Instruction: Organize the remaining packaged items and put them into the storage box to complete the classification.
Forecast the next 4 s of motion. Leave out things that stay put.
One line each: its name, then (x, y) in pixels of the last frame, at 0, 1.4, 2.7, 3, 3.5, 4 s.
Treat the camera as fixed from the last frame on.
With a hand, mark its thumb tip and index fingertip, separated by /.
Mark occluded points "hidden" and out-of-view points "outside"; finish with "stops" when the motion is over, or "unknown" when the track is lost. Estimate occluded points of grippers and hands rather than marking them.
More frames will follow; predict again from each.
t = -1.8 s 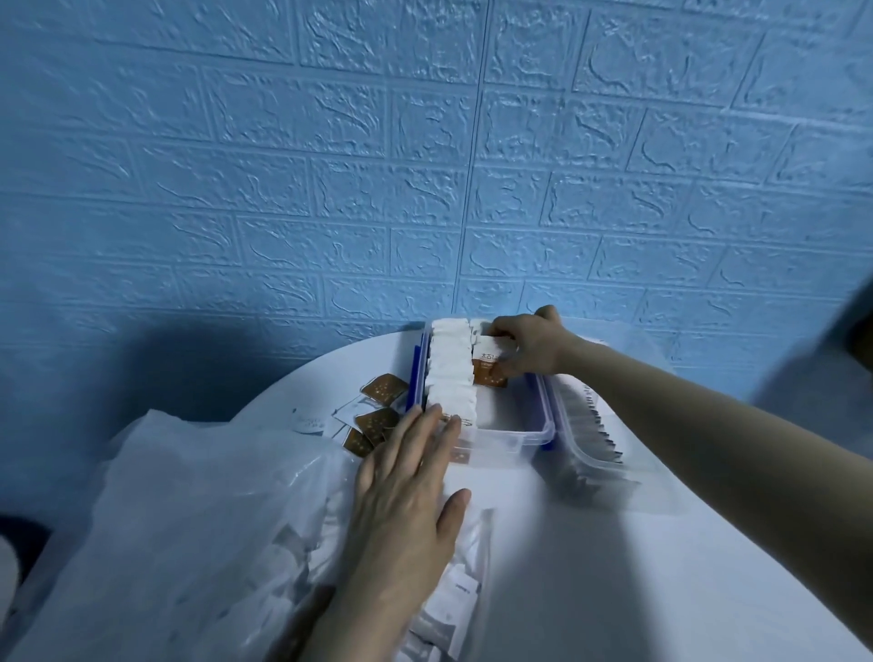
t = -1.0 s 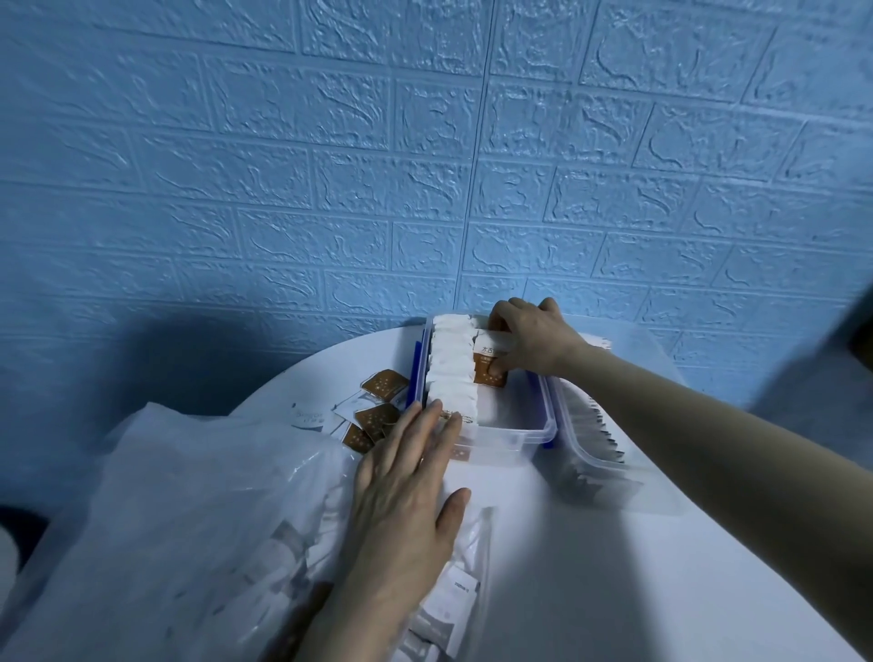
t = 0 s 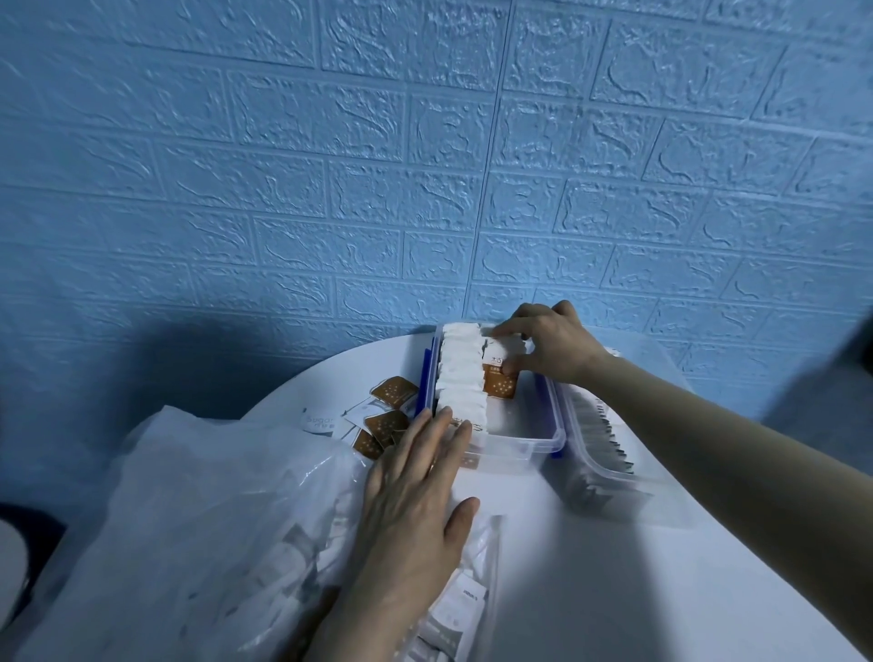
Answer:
translucent plastic bag of packets: (211, 543) (200, 573) (231, 625) (244, 644) stops
left hand: (474, 501)/(467, 426) (249, 609)/(272, 551) outside/(385, 631) outside outside outside/(527, 634)
right hand: (501, 362)/(488, 328) outside/(340, 558) outside outside outside/(606, 647) outside

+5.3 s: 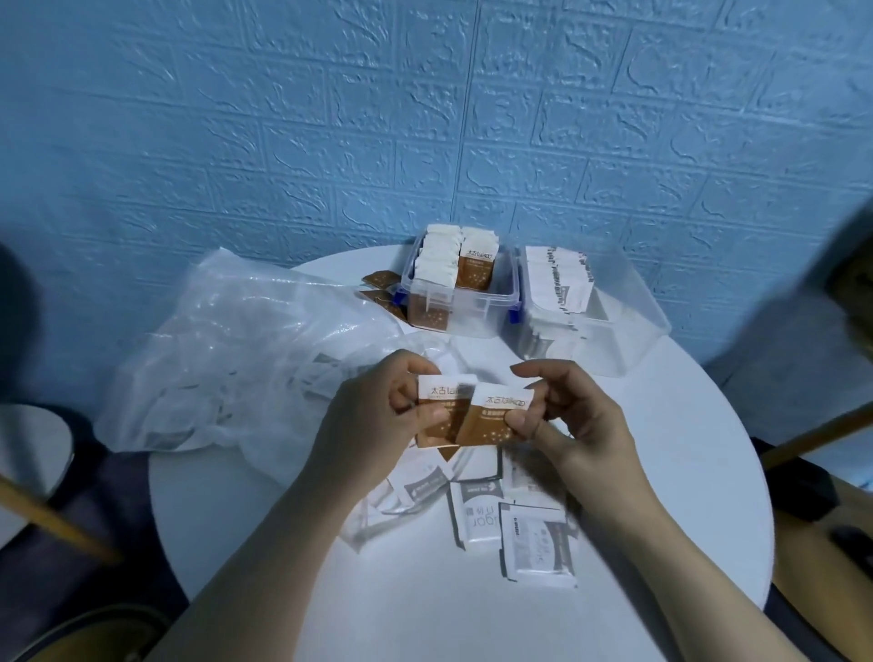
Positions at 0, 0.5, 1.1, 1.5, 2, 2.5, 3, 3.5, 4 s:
stack of brown sugar packets: (443, 410) (459, 411) (462, 414) (444, 423) (391, 352) (385, 366) (389, 363) (394, 355) (439, 392)
brown sugar packet: hidden (536, 473) (539, 453) (477, 411) hidden hidden hidden hidden hidden
brown sugar packet: hidden hidden hidden hidden (439, 438) (437, 429) (430, 437) (487, 396) (488, 396)
left hand: (444, 401)/(437, 372) (462, 404)/(449, 385) (459, 386)/(450, 386) (462, 394)/(457, 396) (405, 359)/(381, 327) (403, 379)/(366, 331) (398, 376)/(377, 333) (406, 369)/(382, 325) (465, 417)/(452, 346)
right hand: (506, 417)/(510, 380) (544, 412)/(550, 388) (529, 460)/(559, 443) (473, 419)/(483, 410) (515, 410)/(511, 401) (415, 434)/(441, 394) (403, 447)/(437, 397) (478, 403)/(497, 400) (485, 413)/(497, 414)

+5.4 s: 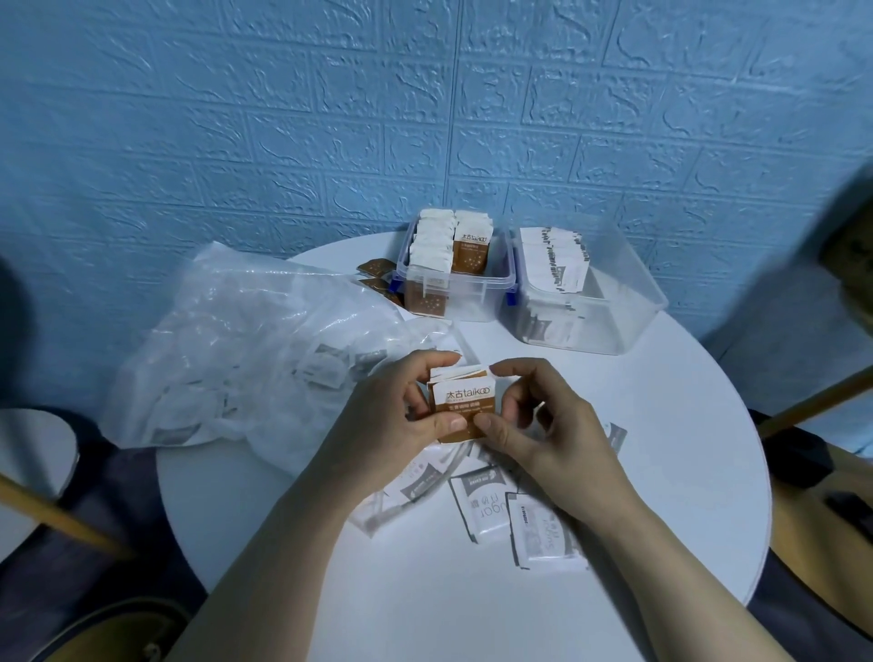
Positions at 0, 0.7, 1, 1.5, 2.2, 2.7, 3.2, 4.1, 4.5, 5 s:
stack of brown sugar packets: (462, 401) (463, 406) (467, 404) (467, 404) (481, 419) (464, 416) (458, 410) (472, 401) (470, 397) (456, 397)
brown sugar packet: hidden hidden (524, 345) (511, 350) (517, 359) (521, 356) (484, 410) hidden hidden hidden
left hand: (462, 413)/(457, 346) (471, 425)/(461, 350) (472, 418)/(464, 349) (483, 425)/(472, 349) (510, 433)/(481, 382) (479, 428)/(462, 374) (459, 382)/(460, 376) (470, 431)/(466, 377) (471, 425)/(465, 337) (459, 432)/(468, 354)
right hand: (475, 416)/(491, 379) (476, 407)/(481, 403) (536, 352)/(544, 364) (530, 358)/(538, 369) (527, 362)/(534, 374) (549, 364)/(572, 349) (492, 382)/(504, 356) (473, 431)/(476, 379) (461, 426)/(469, 373) (461, 429)/(461, 375)

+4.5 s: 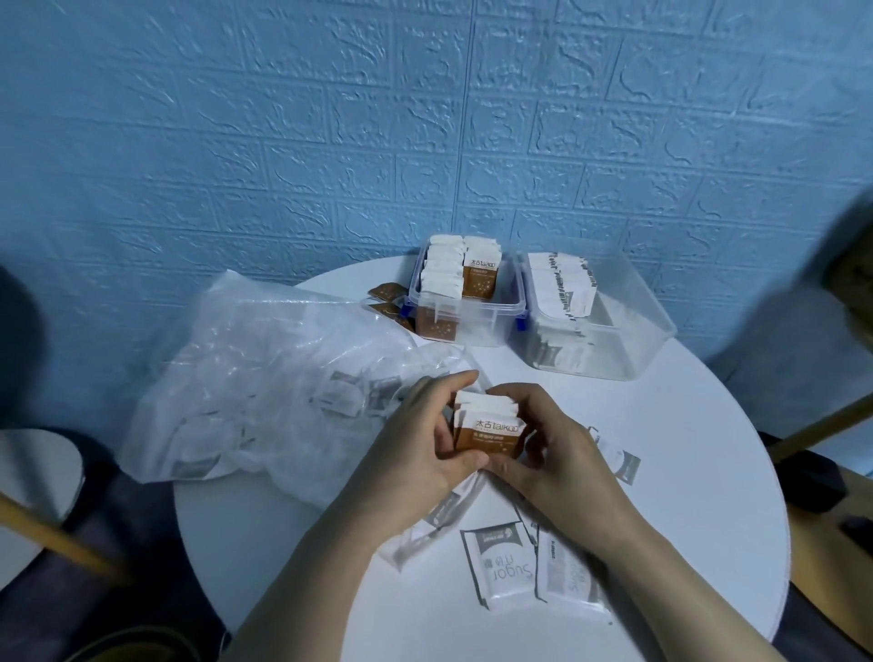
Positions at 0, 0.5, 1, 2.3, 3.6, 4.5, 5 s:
stack of brown sugar packets: (487, 426) (475, 429) (487, 384) (483, 289) (481, 281) stops
left hand: (486, 453)/(480, 365) (474, 459)/(483, 382) (480, 406)/(480, 356) (459, 330)/(452, 285) (439, 442)/(426, 447) (424, 480)/(391, 427) (450, 489)/(418, 443)
right hand: (477, 454)/(485, 401) (476, 457)/(476, 403) (479, 400)/(481, 370) (486, 275)/(484, 251) (472, 410)/(463, 395) (456, 491)/(425, 408) (503, 458)/(494, 423)

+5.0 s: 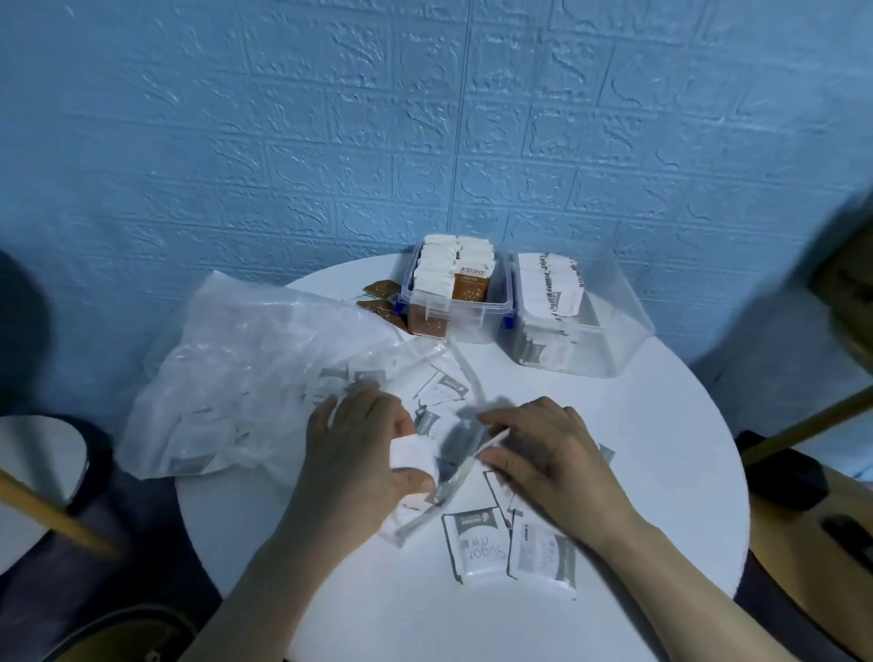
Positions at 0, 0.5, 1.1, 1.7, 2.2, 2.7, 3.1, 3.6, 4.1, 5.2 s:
stack of white sugar packets: (491, 440) (518, 408) (515, 410) (477, 408) (481, 392) (482, 401) (452, 398) (464, 413) (499, 431) (481, 428)
white sugar packet: hidden hidden hidden hidden hidden hidden hidden hidden (581, 444) (517, 434)
left hand: (433, 476)/(404, 432) (467, 345)/(454, 350) (437, 386)/(447, 350) (444, 372)/(452, 333) (458, 376)/(457, 343) (477, 397)/(473, 365) (443, 388)/(448, 370) (464, 402)/(481, 388) (483, 441)/(501, 401) (487, 461)/(503, 395)
right hand: (483, 448)/(476, 415) (524, 412)/(513, 401) (527, 412)/(527, 405) (484, 405)/(479, 379) (477, 402)/(513, 426) (494, 400)/(511, 408) (469, 461)/(478, 404) (490, 424)/(502, 405) (565, 452)/(585, 427) (525, 439)/(553, 455)

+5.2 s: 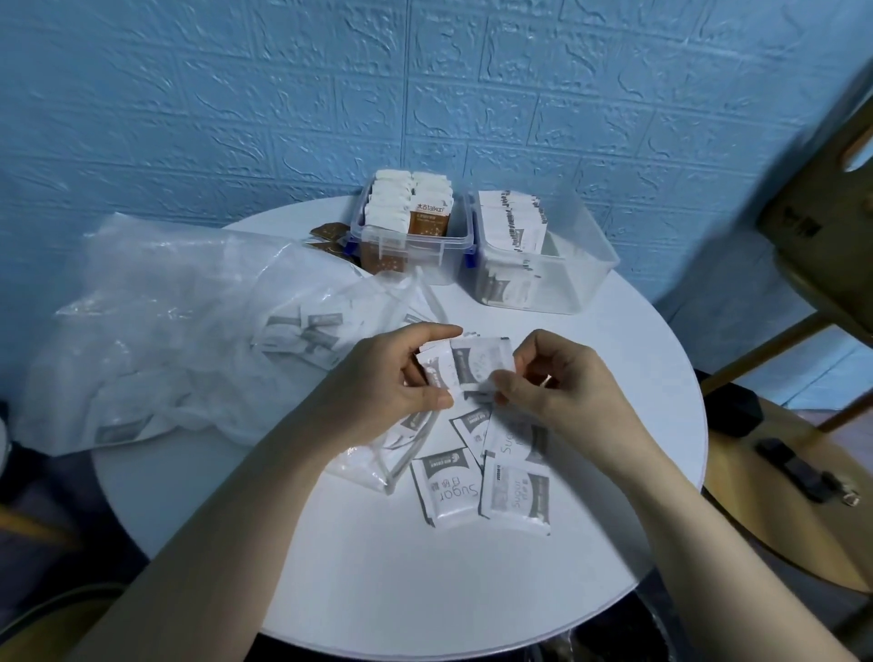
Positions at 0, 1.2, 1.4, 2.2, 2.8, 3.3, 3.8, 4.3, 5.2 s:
stack of white sugar packets: (443, 366) (459, 366) (456, 362) (473, 357) (486, 388) (485, 384) (487, 387) (484, 382) (485, 410)
white sugar packet: (447, 485) (447, 485) (447, 485) (447, 485) (447, 485) (447, 485) (447, 485) (447, 485) (499, 485)
white sugar packet: (516, 494) (516, 494) (516, 494) (516, 494) (535, 456) (538, 430) (530, 440) (510, 416) hidden
white sugar packet: (517, 438) (546, 376) (515, 396) hidden hidden hidden hidden hidden hidden
left hand: (451, 400)/(465, 329) (452, 380)/(469, 335) (454, 381)/(468, 333) (472, 382)/(482, 324) (479, 410)/(493, 351) (475, 413)/(487, 349) (476, 409)/(492, 351) (468, 412)/(492, 348) (486, 441)/(519, 373)
right hand: (489, 374)/(520, 387) (530, 389)/(541, 395) (498, 394)/(520, 395) (497, 477)/(525, 435) (529, 454)/(544, 432) (535, 439)/(537, 404) (522, 452)/(525, 432) (503, 426)/(528, 419) (471, 512)/(513, 481)

